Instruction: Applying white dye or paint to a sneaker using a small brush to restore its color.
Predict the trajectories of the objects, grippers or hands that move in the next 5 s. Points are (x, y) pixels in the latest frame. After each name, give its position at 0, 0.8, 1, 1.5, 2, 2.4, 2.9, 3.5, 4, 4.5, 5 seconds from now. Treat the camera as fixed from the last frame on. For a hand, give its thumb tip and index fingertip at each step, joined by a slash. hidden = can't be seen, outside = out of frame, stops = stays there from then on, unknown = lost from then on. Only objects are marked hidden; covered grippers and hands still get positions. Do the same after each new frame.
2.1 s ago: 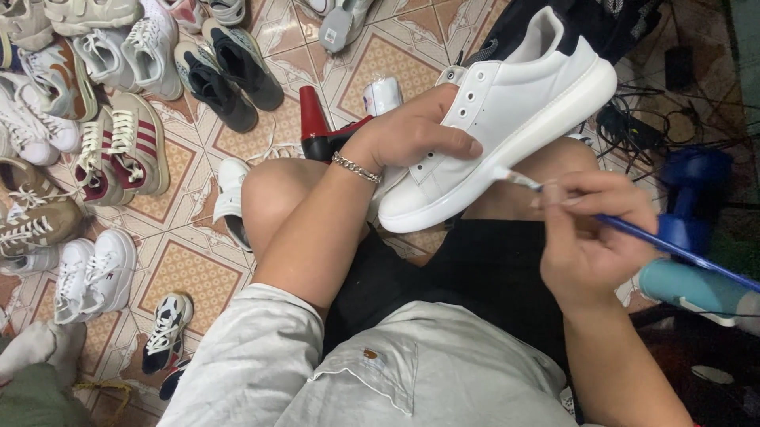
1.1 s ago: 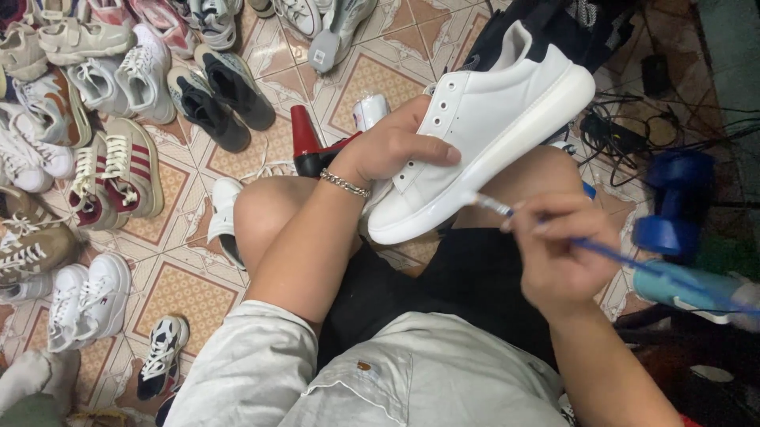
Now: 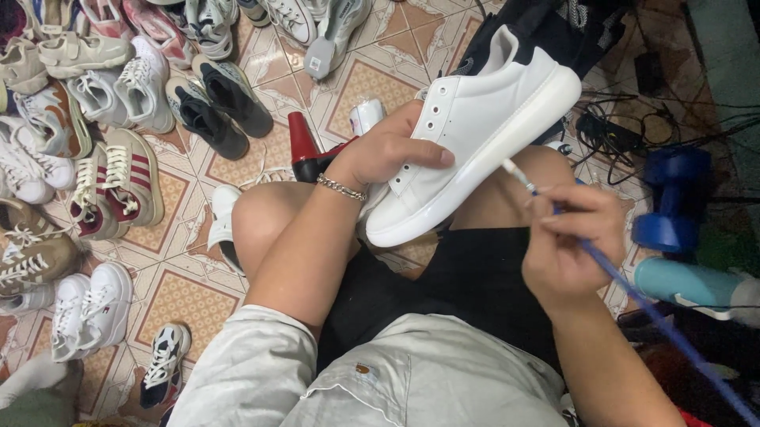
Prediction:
white sneaker with black heel tab: (477, 135) (466, 131) (466, 131) (473, 138) (478, 142) (482, 147) (461, 136) (485, 157) (494, 162) (472, 142) (475, 156)
blue-handled paintbrush: (623, 285) (587, 286) (598, 279) (601, 310) (621, 280) (642, 260) (726, 230) (693, 271) (623, 201) (711, 245) (699, 249)
left hand: (440, 160)/(455, 139) (448, 156)/(445, 160) (449, 155)/(445, 158) (447, 162)/(448, 160) (443, 164)/(461, 141) (455, 171)/(461, 161) (448, 131)/(448, 126) (435, 168)/(454, 146) (444, 188)/(465, 154) (446, 147)/(454, 140) (445, 157)/(440, 141)
right hand: (529, 203)/(548, 223) (483, 233)/(502, 262) (496, 226)/(513, 259) (500, 220)/(517, 250) (513, 211)/(532, 250) (539, 193)/(556, 230) (687, 208)/(741, 220) (684, 189)/(703, 159) (611, 133)/(621, 109) (686, 214)/(685, 219) (637, 219)/(669, 231)

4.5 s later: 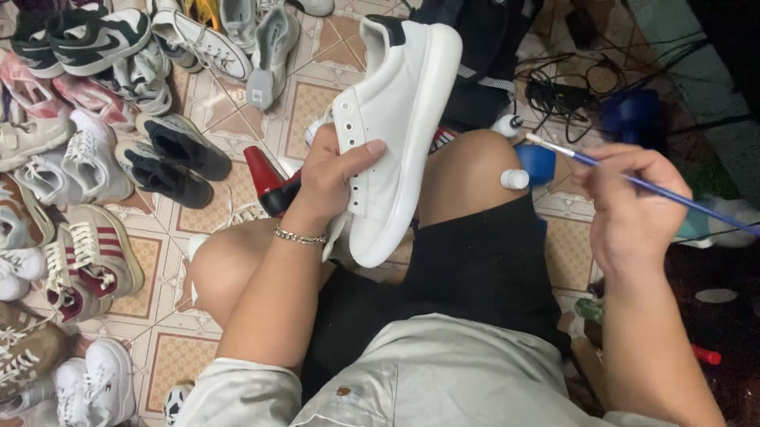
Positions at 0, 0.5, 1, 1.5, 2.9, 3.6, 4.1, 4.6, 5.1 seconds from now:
white sneaker with black heel tab: (398, 136) (411, 148) (410, 147) (413, 149) (413, 157) stops
blue-handled paintbrush: (647, 185) (639, 191) (638, 201) (638, 193) (571, 200) (570, 199) (571, 212) (584, 199) (582, 207)
left hand: (373, 148)/(382, 139) (379, 156)/(374, 141) (377, 158)/(376, 140) (384, 162)/(378, 150) (403, 179)/(374, 198) (398, 176)/(387, 182) stops
right hand: (618, 160)/(619, 165) (577, 174)/(608, 180) (559, 179)/(587, 186) (597, 175)/(633, 184) (474, 168)/(495, 197) (482, 170)/(507, 183) (476, 184)/(502, 191) (494, 166)/(521, 175) (486, 172)/(514, 183)

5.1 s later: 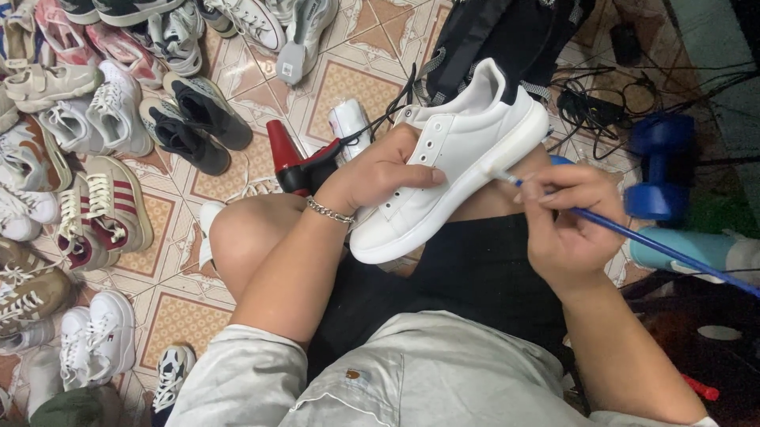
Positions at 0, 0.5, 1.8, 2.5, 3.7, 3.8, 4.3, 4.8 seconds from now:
blue-handled paintbrush: (627, 232) (635, 231) (614, 253) (611, 257) (598, 316) (624, 288) (639, 266) (649, 271)
left hand: (434, 179)/(425, 179) (435, 179)/(422, 182) (442, 177)/(402, 194) (430, 167)/(427, 162) (421, 166)/(418, 149) (423, 167)/(418, 149) (427, 173)/(430, 169) (431, 173)/(431, 173)
right hand: (527, 183)/(557, 198) (533, 179)/(562, 193) (505, 194)/(523, 231) (509, 218)/(536, 229) (500, 226)/(513, 257) (516, 238)/(521, 250) (545, 180)/(549, 222) (552, 185)/(570, 207)

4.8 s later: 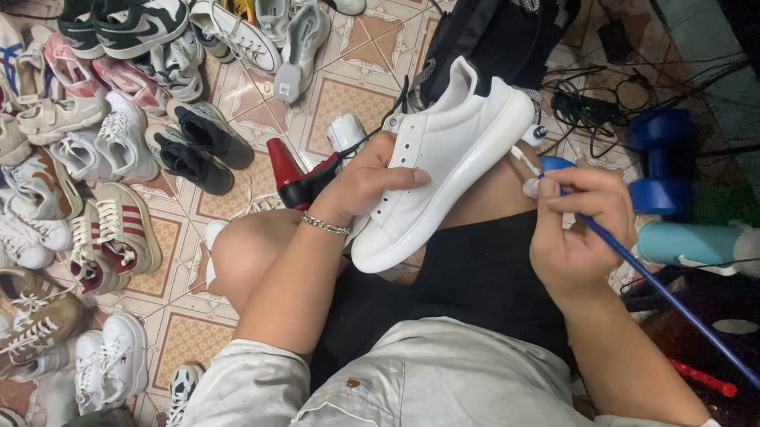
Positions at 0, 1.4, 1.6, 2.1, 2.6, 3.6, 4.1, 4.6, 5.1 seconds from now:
white sneaker with black heel tab: (444, 165) (442, 170) (438, 168) (374, 129) (314, 117) (308, 144) (330, 141) (405, 126) (416, 138)
blue-handled paintbrush: (635, 266) (637, 257) (636, 270) (737, 230) outside outside outside (711, 230) (696, 235)
left hand: (418, 180)/(419, 180) (414, 181)/(419, 175) (411, 171)/(415, 159) (365, 117)/(345, 132) (297, 118)/(282, 103) (270, 106)/(286, 101) (318, 118)/(319, 109) (398, 95)/(390, 103) (420, 104)/(409, 123)
right hand: (537, 185)/(555, 207) (541, 162)/(542, 206) (517, 183)/(526, 220) (638, 155)/(651, 183) outside outside outside (604, 193)/(633, 196) (580, 184)/(592, 190)

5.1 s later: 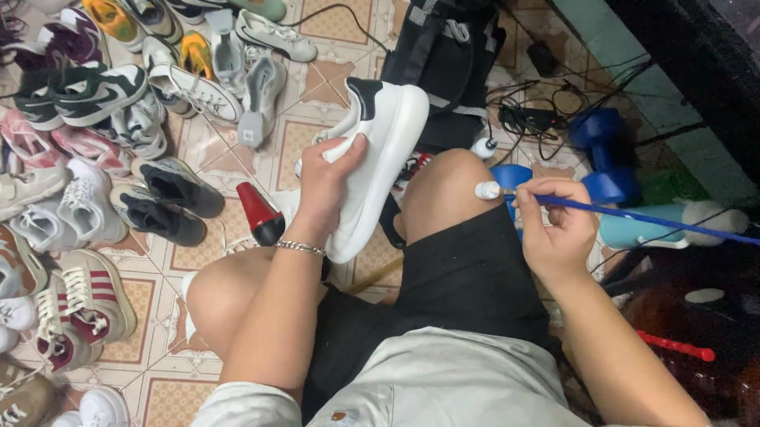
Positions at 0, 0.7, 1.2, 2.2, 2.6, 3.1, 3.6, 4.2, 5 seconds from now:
blue-handled paintbrush: (623, 215) (624, 205) (620, 207) (563, 181) (565, 184) (559, 221) (561, 236) (536, 258) (553, 234)
left hand: (369, 133)/(363, 151) (372, 136)/(366, 151) (366, 146)/(370, 152) (371, 149)/(376, 160) (380, 150)/(377, 156) (377, 148)/(376, 155) (372, 152)/(378, 157) (380, 150)/(377, 158) (380, 147)/(378, 155)
right hand: (522, 184)/(533, 188) (522, 183)/(532, 185) (549, 194)/(574, 194) (471, 154)/(492, 157) (470, 141)/(485, 162) (454, 174)/(470, 198) (459, 191)/(474, 197) (439, 193)/(445, 208) (451, 163)/(460, 181)

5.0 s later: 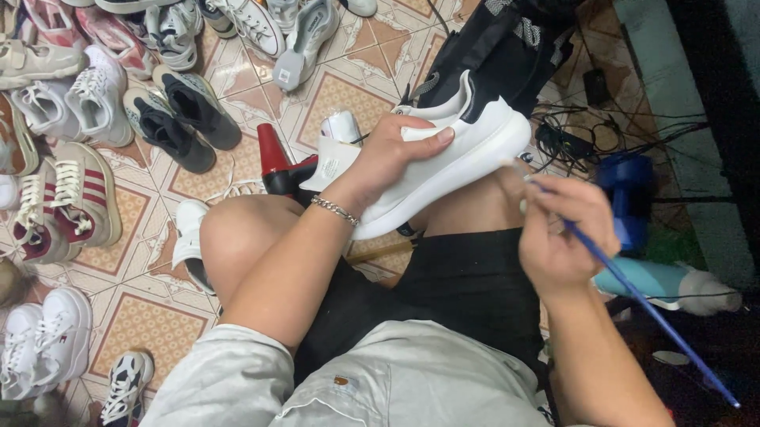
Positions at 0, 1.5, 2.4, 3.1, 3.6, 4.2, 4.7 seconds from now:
blue-handled paintbrush: (617, 275) (586, 268) (608, 271) (584, 277) (575, 277) (589, 280) (660, 233)
left hand: (457, 138)/(448, 144) (460, 143)/(450, 146) (463, 148)/(453, 153) (463, 148)/(452, 154) (464, 149)/(453, 155) (466, 151)/(455, 155) (458, 149)/(453, 155)
right hand: (529, 175)/(531, 196) (512, 175)/(514, 192) (507, 174)/(512, 194) (490, 177)/(495, 199) (486, 176)/(493, 195) (500, 175)/(504, 193) (587, 183)/(628, 192)

